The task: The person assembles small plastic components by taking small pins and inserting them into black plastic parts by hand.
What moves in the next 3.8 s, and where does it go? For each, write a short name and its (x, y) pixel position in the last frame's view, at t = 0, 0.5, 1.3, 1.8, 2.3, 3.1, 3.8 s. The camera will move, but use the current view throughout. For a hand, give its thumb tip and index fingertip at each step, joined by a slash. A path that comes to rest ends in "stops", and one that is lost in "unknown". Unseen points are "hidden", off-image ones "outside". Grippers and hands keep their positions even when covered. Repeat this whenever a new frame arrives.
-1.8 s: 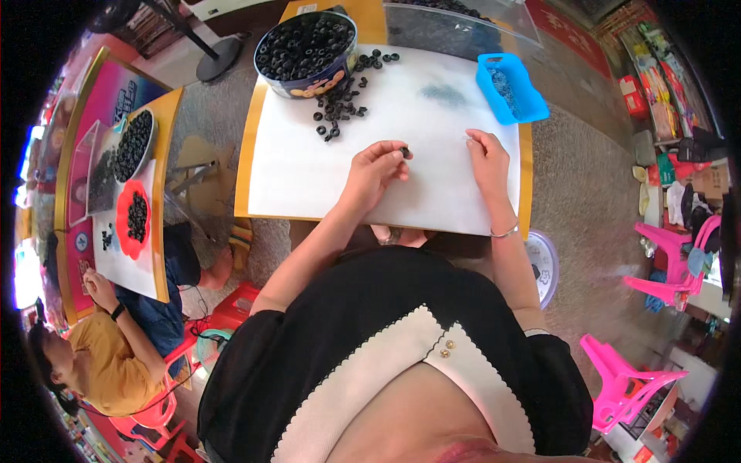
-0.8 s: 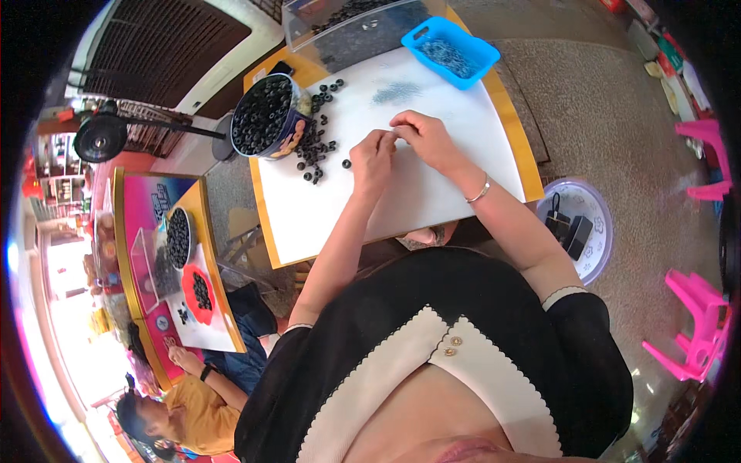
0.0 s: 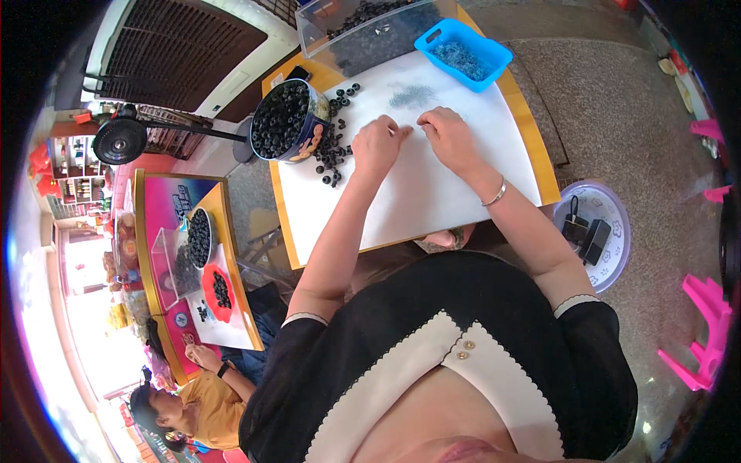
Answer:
left hand: (404, 129)/(394, 133) (394, 119)/(394, 111) (388, 131)/(387, 126) (402, 126)/(406, 125) (405, 126)/(408, 122) (408, 136)/(408, 133) (399, 141)/(403, 143)
right hand: (428, 124)/(423, 123) (426, 124)/(422, 123) (423, 131)/(419, 128) (415, 133)/(414, 129) (416, 128)/(418, 129) (414, 130)/(413, 127) (409, 137)/(409, 132)

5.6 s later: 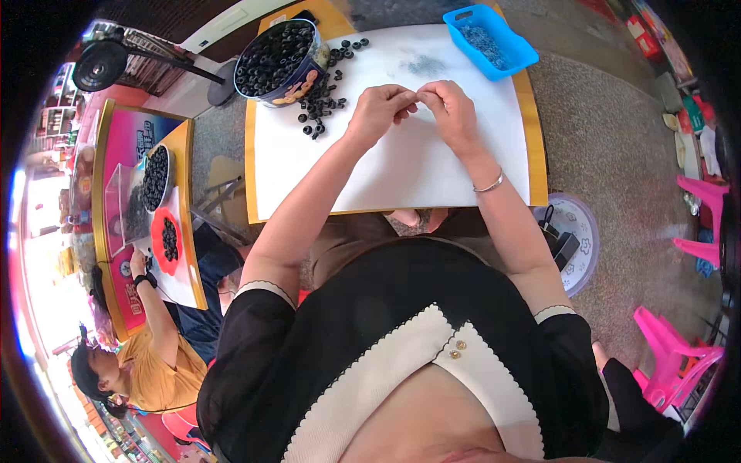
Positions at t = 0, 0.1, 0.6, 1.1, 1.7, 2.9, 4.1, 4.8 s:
black plastic ring part: (351, 124) (351, 124) (351, 124) (351, 124) (351, 124) (351, 124) (357, 123) (376, 142)
left hand: (413, 93)/(416, 103) (416, 96)/(420, 104) (410, 96)/(418, 103) (403, 101)/(410, 111) (399, 117)/(401, 118) (397, 141)/(395, 127) (361, 126)/(356, 121) (368, 144)/(379, 132)
right hand: (424, 96)/(423, 94) (426, 95)/(425, 94) (425, 94)/(424, 94) (423, 98)/(416, 96) (414, 104)/(419, 109) (446, 137)/(447, 126) (466, 158)/(463, 153) (447, 137)/(444, 127)

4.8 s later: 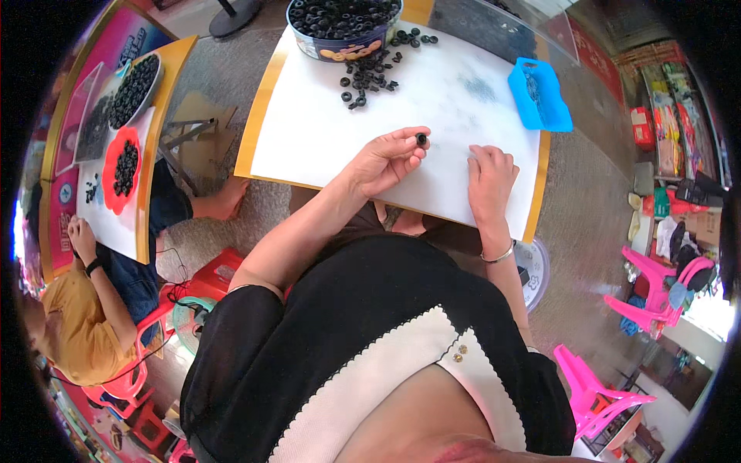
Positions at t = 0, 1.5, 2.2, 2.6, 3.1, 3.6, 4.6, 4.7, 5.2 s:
black plastic ring part: (421, 140) (416, 125) (419, 129) (410, 122) (398, 116) (404, 116) (444, 128) stops
small black plastic insert: hidden hidden (399, 86) (438, 84) (470, 112) (494, 120) (454, 130) (453, 131) (448, 134)
left hand: (411, 138)/(424, 130) (407, 124)/(420, 121) (410, 128)/(423, 122) (402, 123)/(414, 116) (389, 117)/(402, 111) (394, 116)/(406, 110) (435, 126)/(446, 122) (436, 125)/(447, 123) (438, 132)/(446, 124)
right hand: (474, 159)/(475, 150) (438, 108)/(438, 112) (404, 89)/(399, 81) (444, 86)/(434, 76) (476, 120)/(471, 102) (502, 132)/(496, 110) (464, 139)/(463, 125) (464, 139)/(463, 125) (457, 147)/(458, 132)

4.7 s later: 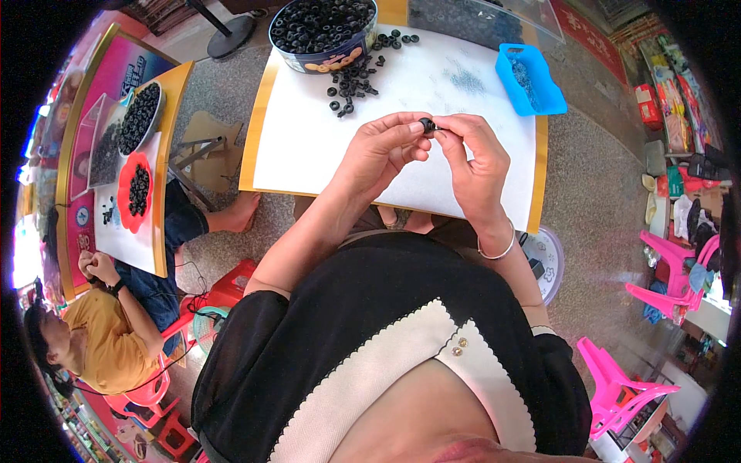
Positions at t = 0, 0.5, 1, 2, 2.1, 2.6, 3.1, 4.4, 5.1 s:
black plastic ring part: (425, 125) (425, 128) (426, 153) hidden hidden (437, 124) hidden hidden hidden
small black plastic insert: (432, 126) (430, 130) (429, 154) hidden hidden (437, 124) hidden hidden hidden
black plastic ring part: (335, 105) (335, 105) (335, 105) (335, 105) (335, 105) (335, 105) (335, 105) (377, 129) (401, 152)
left hand: (416, 123)/(428, 119) (420, 129)/(428, 121) (422, 151)/(417, 105) (420, 140)/(442, 145) (420, 143)/(440, 148) (410, 128)/(419, 114) (394, 130)/(397, 129) (365, 127)/(379, 121) (395, 152)/(409, 147)
right hand: (444, 133)/(440, 119) (439, 142)/(437, 126) (430, 167)/(421, 142) (414, 161)/(409, 156) (415, 165)/(410, 162) (436, 135)/(428, 115) outside (436, 146)/(435, 139) (406, 151)/(409, 143)

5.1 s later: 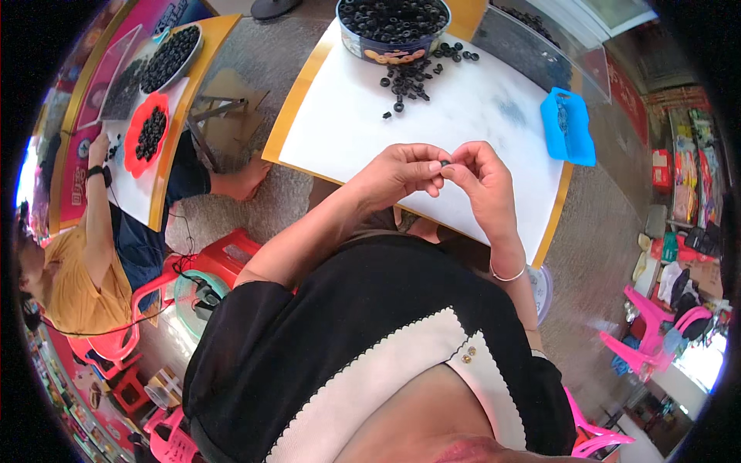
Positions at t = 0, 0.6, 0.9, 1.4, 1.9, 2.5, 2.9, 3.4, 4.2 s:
black plastic ring part: (443, 164) (403, 167) (390, 152) (418, 136) (442, 140) (447, 145) (451, 149) (451, 153) (447, 173)
small black plastic insert: (387, 115) (386, 115) (408, 113) (453, 148) (467, 149) (477, 154) (477, 155) (460, 157) (453, 180)
left hand: (437, 163)/(450, 161) (398, 164)/(412, 163) (383, 151)/(400, 148) (410, 133)/(424, 129) (431, 139)/(446, 133) (434, 140)/(453, 135) (440, 145)/(456, 141) (443, 148)/(454, 144) (444, 171)/(444, 113)
right hand: (449, 165)/(453, 158) (394, 117)/(391, 113) (414, 119)/(411, 117) (453, 151)/(452, 148) (464, 156)/(467, 152) (478, 159)/(476, 148) (478, 163)/(479, 149) (467, 163)/(467, 153) (454, 185)/(442, 162)

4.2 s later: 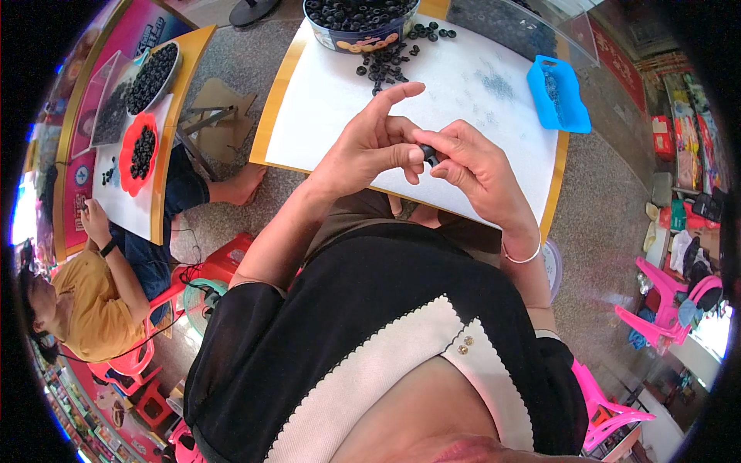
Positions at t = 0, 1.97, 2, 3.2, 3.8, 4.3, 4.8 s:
black plastic ring part: (426, 153) hidden hidden (453, 136) (560, 21) hidden hidden
small black plastic insert: (433, 159) hidden hidden (456, 136) (560, 21) hidden hidden
black plastic ring part: (361, 71) (361, 71) (361, 71) (361, 71) (361, 71) (360, 68) (400, 99)
left hand: (424, 151)/(420, 92) (440, 124)/(445, 137) (439, 121)/(445, 135) (441, 128)/(439, 133) (415, 126)/(416, 135) (360, 69)/(358, 61) (389, 97)/(406, 93)
right hand: (436, 164)/(421, 142) (417, 148)/(419, 137) (418, 147)/(419, 136) (452, 149)/(448, 125) (554, 25)/(557, 13) (536, 22)/(534, 13) (455, 129)/(451, 118)

